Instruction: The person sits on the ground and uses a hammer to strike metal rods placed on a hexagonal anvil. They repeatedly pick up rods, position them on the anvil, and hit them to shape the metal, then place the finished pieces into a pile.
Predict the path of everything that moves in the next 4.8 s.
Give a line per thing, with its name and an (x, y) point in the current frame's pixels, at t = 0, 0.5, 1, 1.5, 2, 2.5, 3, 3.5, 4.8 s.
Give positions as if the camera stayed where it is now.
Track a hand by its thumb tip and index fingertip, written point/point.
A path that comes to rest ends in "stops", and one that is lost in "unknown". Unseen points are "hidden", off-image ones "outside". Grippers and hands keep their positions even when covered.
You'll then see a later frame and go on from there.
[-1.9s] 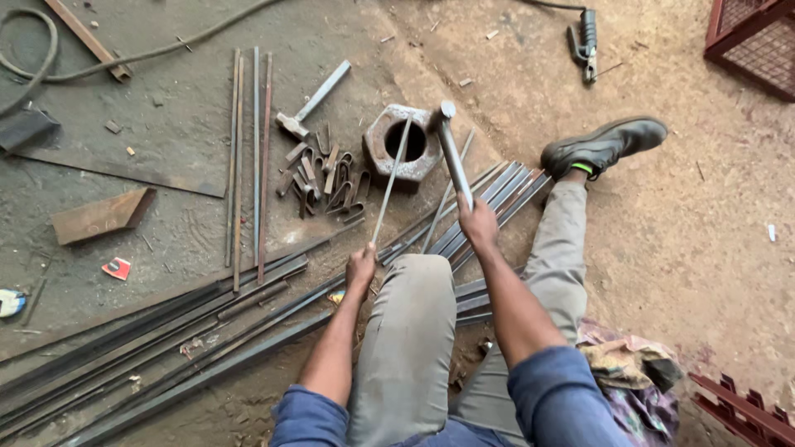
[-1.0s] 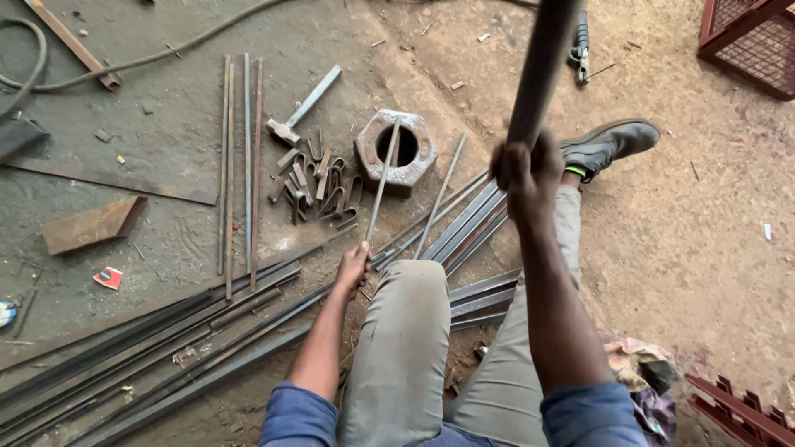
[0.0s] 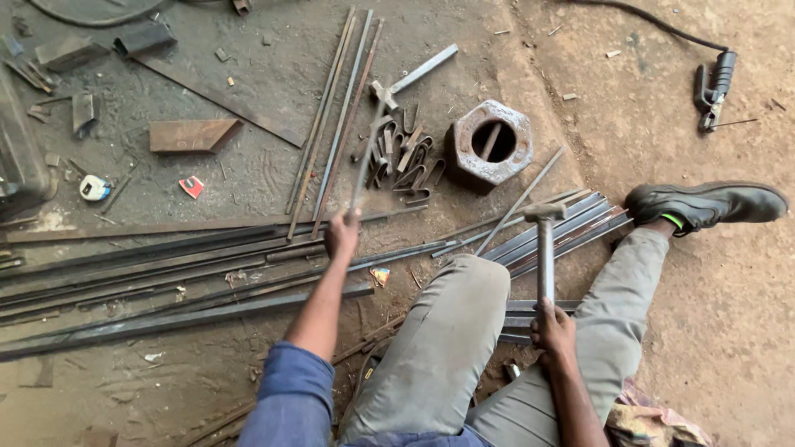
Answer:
metal-handled hammer: (545, 258) (552, 275) (537, 283) (533, 281) (537, 281) (540, 283) (540, 284) (550, 264) (535, 191)
short square metal rod: (366, 159) (344, 133) (336, 141) stops
short square metal rod: (519, 201) (519, 201) (513, 206) (514, 208) (520, 143) (523, 123) (526, 120) (500, 139) (469, 180)
left hand: (360, 208)/(349, 213) (385, 148)/(379, 135) (472, 256)/(469, 253) (482, 273)/(476, 266) (521, 183)/(526, 202) (522, 143)/(544, 151) (531, 125)/(539, 148) (486, 179)/(489, 191) (434, 231)/(430, 251)
right hand: (546, 299)/(535, 309) (547, 301)/(538, 312) (529, 307)/(517, 318) (525, 305)/(512, 316) (526, 304)/(518, 315) (529, 307)/(518, 319) (530, 310)/(519, 321) (541, 303)/(530, 308) (536, 232)/(533, 241)

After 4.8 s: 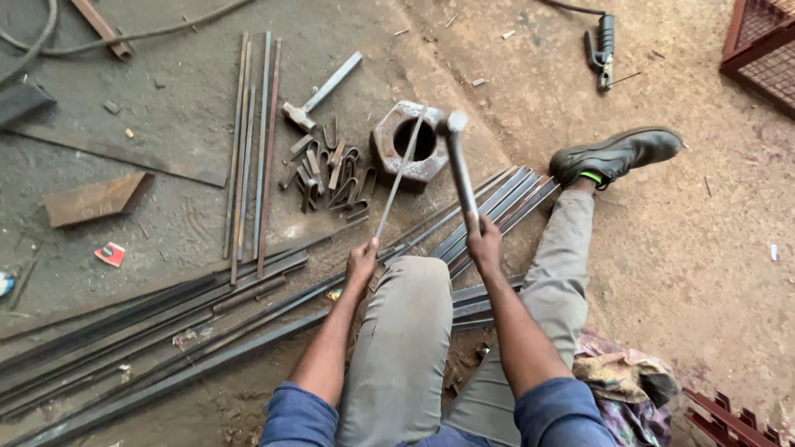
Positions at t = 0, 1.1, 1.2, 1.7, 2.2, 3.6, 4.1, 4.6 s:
metal-handled hammer: (461, 176) (453, 201) (457, 205) (460, 216) (466, 208) (458, 234) (459, 240) (499, 184)
short square metal rod: (399, 178) (422, 167) (435, 149) (437, 135) (416, 158) (445, 150) (441, 147) (416, 164)
left hand: (376, 237)/(377, 258) (422, 186)/(431, 204) (435, 166)/(446, 185) (435, 154)/(449, 163) (402, 202)/(412, 213) (446, 182)/(468, 191) (438, 176)/(455, 195) (394, 232)/(399, 241)
right hand: (470, 215)/(470, 223) (466, 239)/(462, 250) (467, 239)/(462, 252) (467, 239)/(462, 254) (478, 241)/(466, 263) (457, 252)/(461, 261) (456, 251)/(461, 263) (502, 239)/(491, 249)

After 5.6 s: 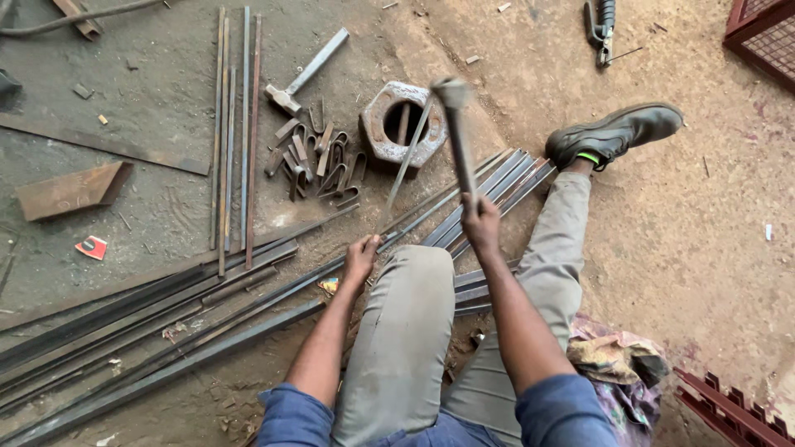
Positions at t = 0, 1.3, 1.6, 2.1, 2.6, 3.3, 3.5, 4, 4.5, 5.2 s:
metal-handled hammer: (460, 149) (459, 190) (459, 191) (472, 160) (466, 104) (508, 158) (511, 219) (517, 261) stops
short square metal rod: (406, 165) (446, 136) (421, 152) (411, 109) (393, 140) (377, 167) (305, 150) hidden hidden hidden
left hand: (376, 238)/(380, 246) (450, 170)/(469, 175) (409, 186)/(425, 206) (388, 184)/(392, 197) (370, 213)/(373, 223) (359, 241)/(353, 250) (314, 219)/(303, 228) (327, 153)/(309, 135) (365, 108)/(347, 75) (362, 116)/(351, 123)
right hand: (465, 191)/(462, 204) (463, 233)/(458, 244) (470, 227)/(463, 248) (475, 216)/(468, 223) (479, 173)/(468, 184) (490, 190)/(488, 206) (489, 241)/(492, 255) (420, 305)/(416, 282) (378, 423)/(361, 403) (335, 386)/(320, 376)

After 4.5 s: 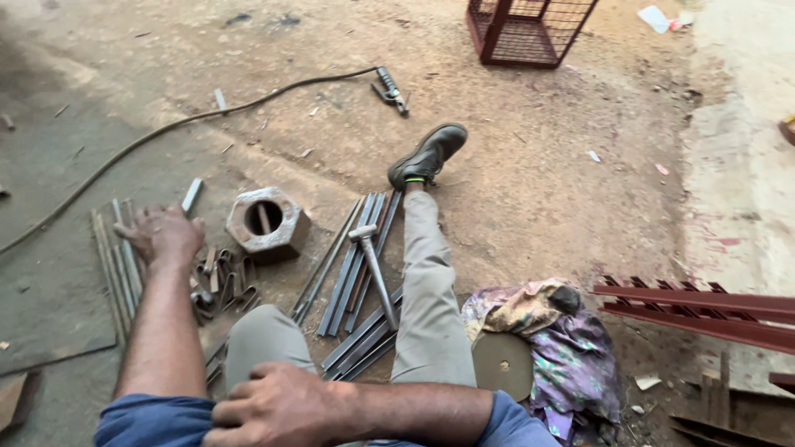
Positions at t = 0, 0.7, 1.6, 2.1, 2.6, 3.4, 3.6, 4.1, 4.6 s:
metal-handled hammer: (375, 271) (375, 271) (359, 263) (354, 275) (352, 268) (362, 259) stops
short square metal rod: (325, 257) (325, 257) (325, 257) (325, 257) (325, 257) (319, 242) (320, 242) (324, 237) (330, 218)
left hand: (199, 223)/(174, 209) (205, 231)/(201, 241) (295, 286)/(281, 284) (285, 290)/(283, 289) (288, 282)/(287, 289) (289, 286)/(290, 291) (289, 286)/(290, 292) (296, 282)/(295, 286) (312, 271)/(309, 268)
right hand: (241, 446)/(213, 434) outside (352, 307)/(359, 293) (354, 308)/(347, 297) (354, 308)/(349, 297) (379, 273)/(375, 272) stops

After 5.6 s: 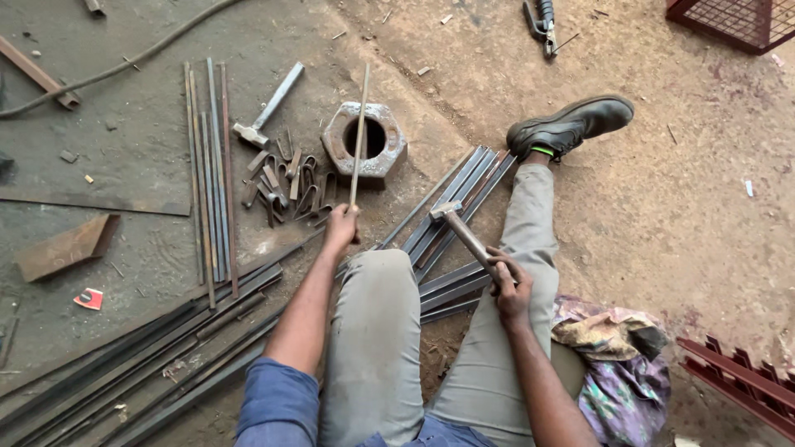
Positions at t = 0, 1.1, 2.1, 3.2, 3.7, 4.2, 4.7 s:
metal-handled hammer: (472, 242) (463, 250) (436, 184) (402, 122) (384, 130) (401, 100) (435, 178)
short square metal rod: (359, 139) (377, 133) (364, 134) (350, 178) (352, 184) (353, 184) (346, 103)
left hand: (356, 205)/(360, 211) (368, 118)/(388, 134) (359, 198)/(367, 205) (333, 241)/(334, 241) (335, 250)/(336, 252) (338, 247)/(341, 256) (326, 204)/(342, 211)
right hand: (501, 264)/(489, 261) (505, 267)/(482, 271) (443, 235)/(438, 237) (420, 174)/(419, 171) (407, 173)/(411, 165) (412, 154)/(415, 145) (444, 219)/(456, 207)

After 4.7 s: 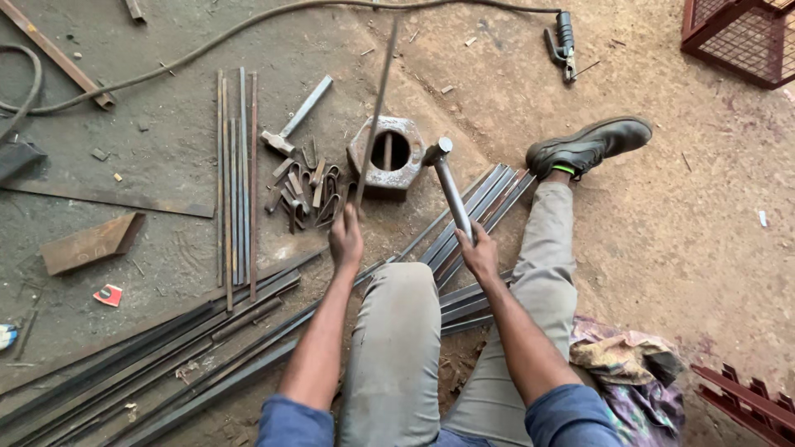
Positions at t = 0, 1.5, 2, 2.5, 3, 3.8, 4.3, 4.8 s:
metal-handled hammer: (452, 192) (459, 182) (532, 214) (620, 175) (563, 116) (486, 242) (468, 294) (467, 294)
short square metal rod: (376, 114) (372, 181) (378, 123) (411, 135) (401, 133) (402, 131) (392, 112) (376, 179)
left hand: (348, 209)/(361, 217) (355, 241)/(355, 258) (388, 137)/(389, 137) (423, 139)/(422, 136) (415, 132)/(415, 129) (416, 124)/(410, 121) (406, 161)/(398, 156) (365, 218)/(360, 223)
right hand: (459, 232)/(470, 222) (460, 215)/(463, 220) (508, 252)/(513, 237) (594, 217)/(594, 210) (557, 156)/(568, 157) (478, 241)/(477, 243) (454, 280)/(459, 282) (455, 287)/(461, 283)

